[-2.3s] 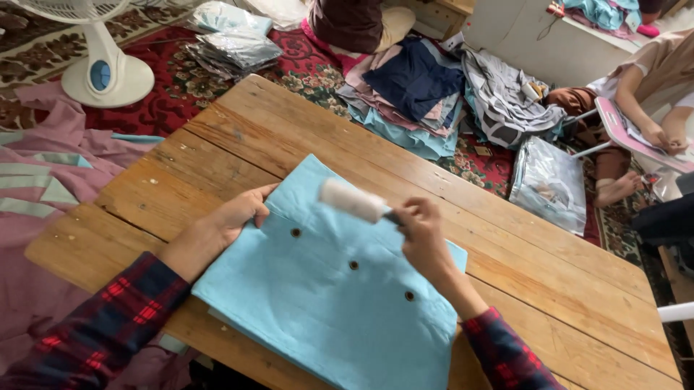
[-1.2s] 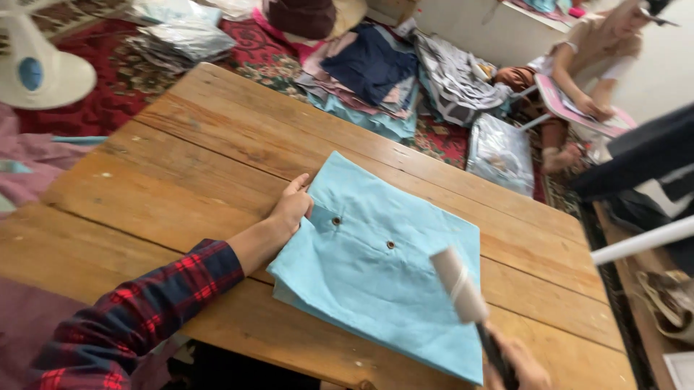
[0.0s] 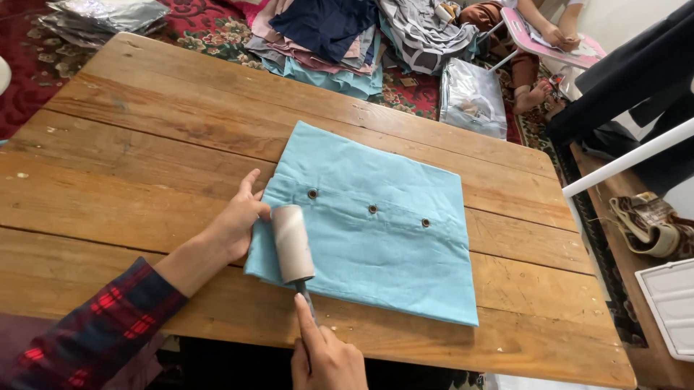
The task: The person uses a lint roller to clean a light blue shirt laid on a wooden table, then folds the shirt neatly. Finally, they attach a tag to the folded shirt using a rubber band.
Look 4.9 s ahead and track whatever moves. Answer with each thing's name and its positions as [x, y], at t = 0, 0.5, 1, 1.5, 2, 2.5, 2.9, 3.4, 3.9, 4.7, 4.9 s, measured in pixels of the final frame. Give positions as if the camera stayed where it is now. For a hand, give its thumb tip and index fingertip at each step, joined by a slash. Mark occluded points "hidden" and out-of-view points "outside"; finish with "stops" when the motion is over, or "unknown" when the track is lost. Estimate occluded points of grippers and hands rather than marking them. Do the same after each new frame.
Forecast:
light blue folded shirt: [367, 222] [364, 222] [362, 223] [362, 225] [361, 225] [359, 233] [354, 238] [380, 142] [374, 245] [361, 254] [362, 254]
lint roller with gray handle: [297, 271] [353, 276] [472, 309] [339, 272] [308, 293] [510, 245] [467, 176] [562, 73] [518, 277] [456, 234] [457, 190]
left hand: [265, 222]/[257, 172] [260, 270]/[234, 215] [252, 265]/[230, 225] [245, 270]/[210, 230] [250, 271]/[214, 227] [235, 220]/[229, 184] [298, 175]/[290, 173] [321, 99]/[313, 77] [265, 278]/[283, 290] [313, 160]/[314, 149] [313, 158]/[312, 152]
right hand: [308, 343]/[311, 296] [354, 339]/[376, 301] [457, 360]/[479, 338] [340, 352]/[349, 297] [330, 362]/[344, 314] [526, 305]/[501, 289] [456, 220]/[461, 221] [499, 137]/[520, 140] [500, 292]/[497, 295] [480, 253]/[474, 234] [477, 217]/[475, 199]

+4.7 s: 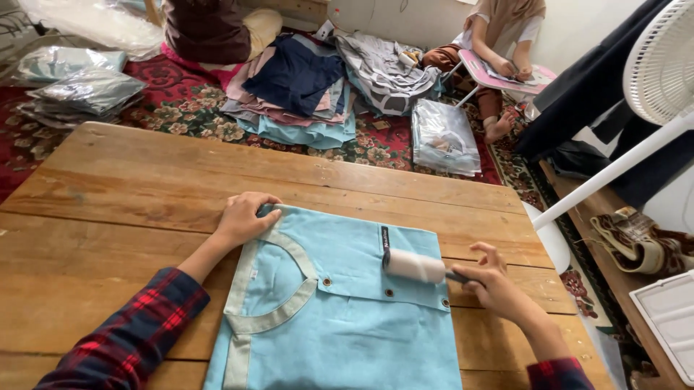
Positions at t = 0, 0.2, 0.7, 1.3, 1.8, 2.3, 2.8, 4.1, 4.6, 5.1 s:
light blue folded shirt: [338, 303] [339, 302] [337, 302] [339, 301] [324, 283] [321, 280] [321, 280] [310, 250] [331, 317] [320, 304]
lint roller with gray handle: [434, 271] [430, 225] [360, 217] [360, 200] [426, 309] [429, 328] [279, 348] outside [371, 302] [334, 212]
left hand: [281, 212]/[282, 201] [281, 211]/[280, 204] [280, 207]/[278, 206] [275, 202]/[270, 207] [247, 199]/[246, 186] [276, 341]/[297, 264] [248, 259]/[279, 233] [389, 295]/[393, 261] outside outside
right hand: [461, 288]/[451, 269] [454, 251]/[448, 232] [387, 230]/[373, 215] [387, 223]/[377, 206] [422, 366]/[435, 334] [412, 388]/[422, 350] outside/[293, 375] outside [420, 310]/[399, 287] [371, 225]/[352, 214]

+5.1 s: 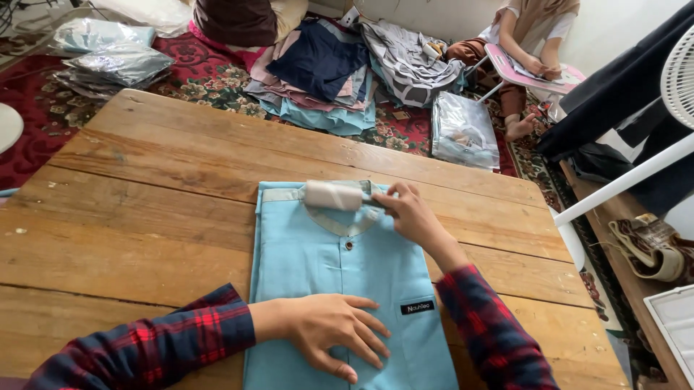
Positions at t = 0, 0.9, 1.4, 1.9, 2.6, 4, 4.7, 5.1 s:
lint roller with gray handle: [352, 198] [484, 255] [468, 239] stops
brown cardboard tag: hidden hidden hidden outside outside outside outside [310, 385]
white tag string: hidden hidden hidden hidden hidden hidden outside [438, 302]
left hand: [352, 384]/[381, 371] [353, 296]/[372, 266] [306, 353]/[339, 307] outside outside outside outside outside/[322, 347]
right hand: [391, 212]/[373, 200] [493, 297]/[506, 273] outside outside outside outside outside [458, 294]/[461, 299]

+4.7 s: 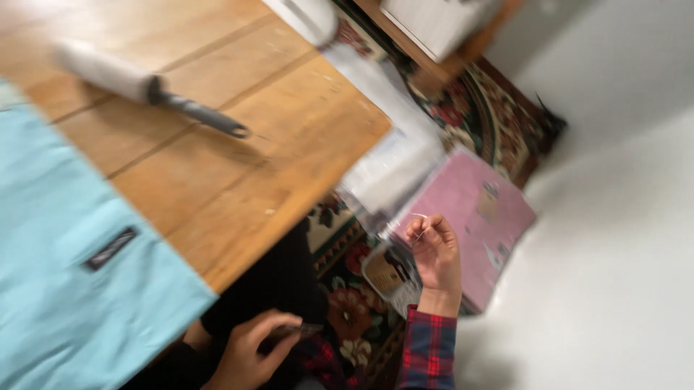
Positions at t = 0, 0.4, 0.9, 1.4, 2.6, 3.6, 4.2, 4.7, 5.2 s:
brown cardboard tag: [295, 329] outside outside outside outside outside outside outside outside
white tag string: [418, 222] [61, 227] outside outside outside outside outside outside outside
left hand: [296, 330]/[300, 321] outside/[42, 377] outside outside outside outside outside outside outside
right hand: [427, 226]/[426, 228] [69, 195]/[87, 196] outside outside [48, 167]/[20, 163] [35, 174]/[16, 176] outside/[2, 245] outside outside

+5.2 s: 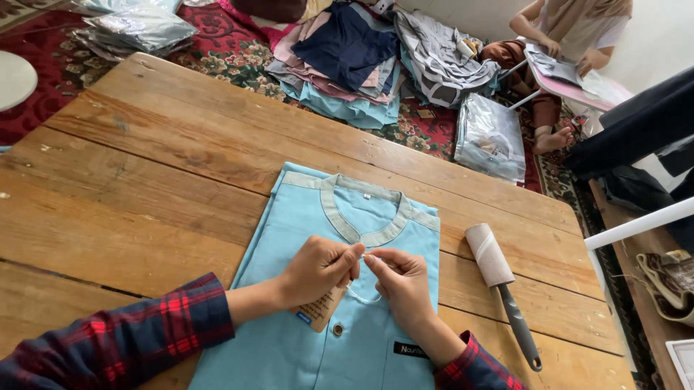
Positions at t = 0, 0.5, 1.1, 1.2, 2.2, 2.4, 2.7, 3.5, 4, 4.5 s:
brown cardboard tag: [322, 303] [325, 294] [326, 297] [325, 297] [326, 297] [326, 298] [328, 297] [334, 290] [335, 294] [388, 252]
white tag string: [361, 284] [359, 293] [354, 289] [353, 290] [361, 290] [361, 289] [365, 289] [371, 290] [367, 291] [390, 212]
left hand: [362, 248]/[349, 281] [339, 284]/[322, 263] [343, 273]/[346, 261] [342, 274]/[345, 262] [347, 274]/[346, 262] [350, 274]/[348, 262] [352, 275]/[349, 263] [360, 264]/[369, 261] [360, 263]/[363, 269] [377, 199]/[378, 208]
right hand: [367, 258]/[363, 261] [363, 266]/[360, 269] [363, 275]/[364, 276] [362, 275]/[361, 275] [362, 265]/[358, 258] [361, 265]/[362, 258] [357, 267]/[364, 269] [364, 270]/[373, 269] [362, 273]/[371, 270] [403, 220]/[401, 220]

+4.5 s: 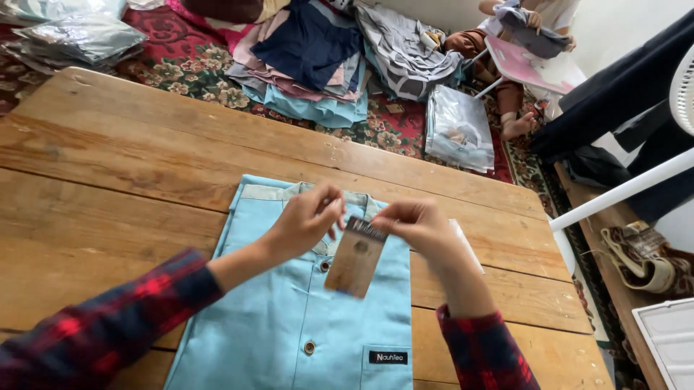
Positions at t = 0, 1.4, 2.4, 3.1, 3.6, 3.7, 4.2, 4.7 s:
brown cardboard tag: [356, 258] [363, 241] [364, 244] [364, 244] [362, 247] [361, 247] [359, 254] [359, 256]
white tag string: [356, 217] [405, 208] stops
left hand: [341, 204]/[343, 213] [343, 188]/[347, 187] [342, 180]/[325, 202] [336, 208]/[339, 196] [334, 203]/[337, 196] stops
right hand: [368, 224]/[367, 224] [347, 195]/[347, 193] [346, 196]/[345, 191] [352, 201]/[351, 200] [349, 204]/[347, 202] stops

